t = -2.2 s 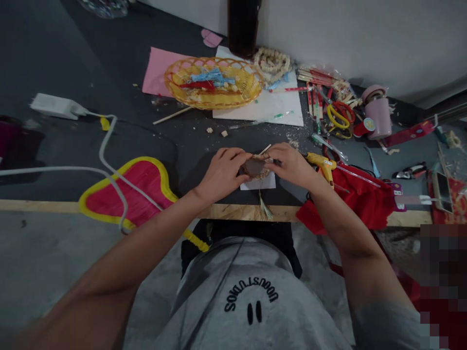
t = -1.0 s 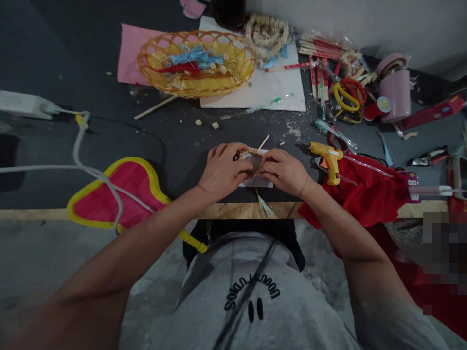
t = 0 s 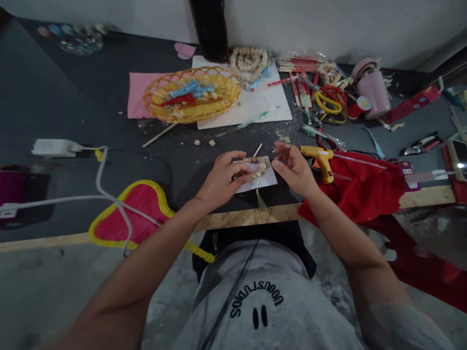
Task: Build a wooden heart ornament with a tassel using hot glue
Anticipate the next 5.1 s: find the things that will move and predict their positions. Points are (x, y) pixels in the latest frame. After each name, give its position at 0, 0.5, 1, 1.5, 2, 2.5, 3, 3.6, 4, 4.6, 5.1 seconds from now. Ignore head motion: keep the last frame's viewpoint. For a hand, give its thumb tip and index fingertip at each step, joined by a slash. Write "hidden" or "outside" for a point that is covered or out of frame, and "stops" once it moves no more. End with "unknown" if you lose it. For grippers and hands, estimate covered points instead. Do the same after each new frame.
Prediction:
wooden heart ornament: (254, 168) (258, 169) (259, 170) (258, 168) (257, 171) (257, 174) (257, 174) (255, 172) (251, 170) (263, 183) (258, 183)
small white paper square: (260, 177) (264, 182) (265, 179) (268, 172) (265, 176) (265, 180) (265, 181) (263, 177) (262, 178) (271, 191) (270, 194)
left hand: (249, 176)/(251, 173) (257, 183)/(255, 178) (256, 183)/(268, 164) (254, 179)/(265, 159) (257, 184)/(265, 159) (255, 188)/(267, 165) (253, 189)/(268, 168) (253, 185)/(266, 167) (252, 184)/(258, 162) (255, 199)/(276, 192) (252, 202)/(272, 193)
right hand: (271, 165)/(272, 150) (268, 178)/(271, 156) (265, 177)/(272, 145) (266, 173)/(270, 153) (265, 176)/(266, 156) (266, 170)/(269, 155) (266, 169)/(267, 157) (265, 170)/(268, 158) (265, 171)/(270, 158) (258, 182)/(251, 149) (254, 180)/(247, 152)

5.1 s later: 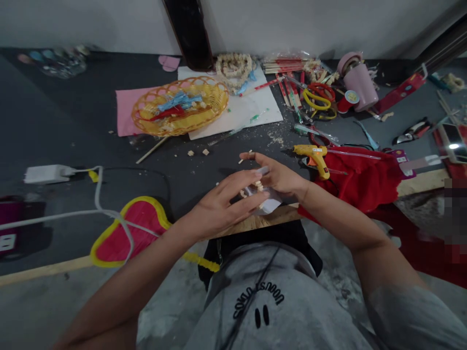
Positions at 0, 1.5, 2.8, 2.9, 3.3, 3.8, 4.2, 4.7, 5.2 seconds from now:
wooden heart ornament: (254, 189) (252, 202) (230, 174) (229, 172) (243, 170) (244, 168) (247, 169) (223, 160) (193, 145)
pale green tassel: hidden hidden hidden (248, 193) (254, 193) (261, 194) (261, 189) (251, 178) hidden
small white paper square: (268, 198) (271, 205) (238, 142) stops
left hand: (251, 207)/(269, 197) (251, 212)/(266, 213) unknown
right hand: (250, 186)/(241, 158) (253, 198)/(245, 199) (261, 125)/(258, 94) (268, 128)/(260, 109) (254, 185)/(247, 170) (261, 190)/(256, 176) (254, 181)/(249, 170) (276, 171)/(267, 167) (245, 226)/(234, 202)

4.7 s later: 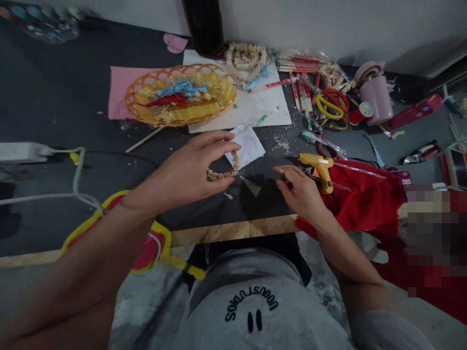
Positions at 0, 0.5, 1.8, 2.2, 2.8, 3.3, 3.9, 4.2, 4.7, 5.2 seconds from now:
wooden heart ornament: (224, 163) (192, 147) (237, 175) (244, 162) (232, 163) (234, 172) (240, 174) (242, 177) stops
pale green tassel: (252, 187) hidden (256, 163) (263, 152) (250, 169) (274, 237) (258, 192) (258, 186) hidden hidden
small white paper square: (246, 146) (246, 146) (284, 78) (306, 201) stops
left hand: (233, 175)/(242, 150) (212, 163)/(209, 119) (245, 188)/(253, 161) (248, 176)/(256, 152) (239, 180)/(250, 147) (239, 188)/(248, 159) (246, 185)/(253, 162) (247, 186)/(256, 164) stops
right hand: (279, 180)/(270, 175) (238, 234)/(230, 206) (291, 111)/(293, 95) (291, 130)/(290, 120) (258, 166)/(243, 147) (257, 226)/(253, 214) (255, 188)/(262, 156) (256, 185)/(269, 150) (254, 186)/(269, 150) (251, 192)/(262, 155)

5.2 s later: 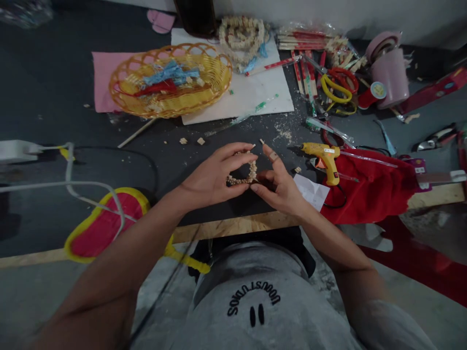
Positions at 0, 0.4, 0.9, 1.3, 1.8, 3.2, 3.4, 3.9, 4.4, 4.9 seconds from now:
wooden heart ornament: (243, 171) (252, 171) (247, 168) (233, 161) (227, 159) (242, 168) (238, 162) (244, 158) stops
pale green tassel: hidden hidden hidden (255, 200) (249, 198) (252, 197) (251, 197) (251, 192) stops
left hand: (246, 181)/(258, 159) (250, 180)/(264, 164) (243, 177)/(262, 160) (232, 170)/(245, 152) (227, 172)/(243, 154) (236, 178)/(255, 163) (234, 171)/(251, 148) (242, 166)/(257, 142) stops
right hand: (251, 186)/(262, 146) (255, 180)/(263, 149) (251, 188)/(262, 149) (257, 209)/(263, 164) (311, 158)/(310, 142) (274, 129)/(280, 148) (272, 136)/(276, 151) (250, 164)/(254, 171) stops

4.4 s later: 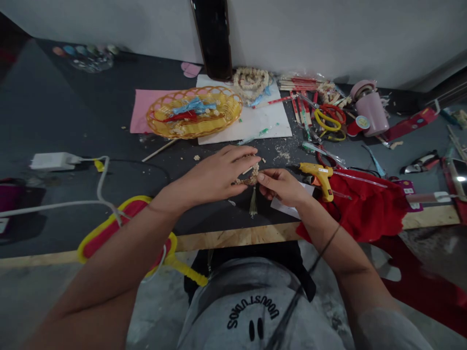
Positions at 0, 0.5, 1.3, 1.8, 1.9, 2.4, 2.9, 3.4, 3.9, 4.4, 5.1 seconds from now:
wooden heart ornament: (248, 174) (251, 173) (231, 167) (210, 196) (207, 200) (239, 183) (248, 164) (250, 161) stops
pale green tassel: (253, 202) (254, 203) (250, 199) (230, 221) (229, 225) (237, 210) (243, 202) (243, 198) stops
left hand: (245, 180)/(259, 162) (247, 180)/(261, 161) (233, 179)/(244, 154) (211, 209)/(230, 176) (206, 215)/(230, 179) (234, 194)/(253, 156) (249, 180)/(245, 139) (250, 171)/(243, 158) stops
right hand: (255, 176)/(255, 185) (254, 178)/(256, 183) (252, 215)/(248, 210) (254, 210)/(240, 202) (245, 213)/(230, 209) (252, 176)/(252, 184) (262, 167)/(258, 168) (262, 166)/(259, 164) (254, 173)/(258, 165) (254, 174)/(259, 167) (257, 169)/(257, 163)

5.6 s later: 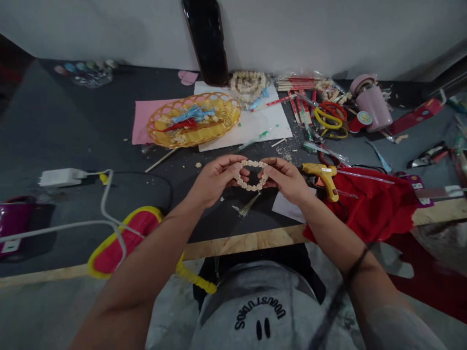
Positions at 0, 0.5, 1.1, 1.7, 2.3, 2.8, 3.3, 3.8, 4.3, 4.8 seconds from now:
wooden heart ornament: (252, 175) (251, 181) (251, 182) (254, 173) (251, 162) (251, 163) (252, 161) (246, 159) (236, 154) (234, 168)
pale green tassel: (247, 206) (246, 207) (246, 207) (248, 206) (246, 202) (246, 203) (246, 202) (244, 200) (252, 207) (253, 217)
left hand: (245, 164)/(246, 160) (248, 169)/(249, 167) (249, 170)/(250, 169) (255, 184)/(249, 170) (254, 179)/(246, 159) (254, 179)/(247, 161) (255, 179)/(248, 158) (252, 174)/(244, 155) (246, 171)/(232, 151) (245, 189)/(228, 163)
right hand: (265, 166)/(262, 164) (262, 168)/(261, 167) (261, 170)/(260, 170) (270, 162)/(265, 158) (257, 178)/(260, 174) (256, 178)/(259, 175) (256, 178)/(260, 174) (263, 171)/(262, 164) (246, 202)/(243, 195) (248, 231)/(247, 224)

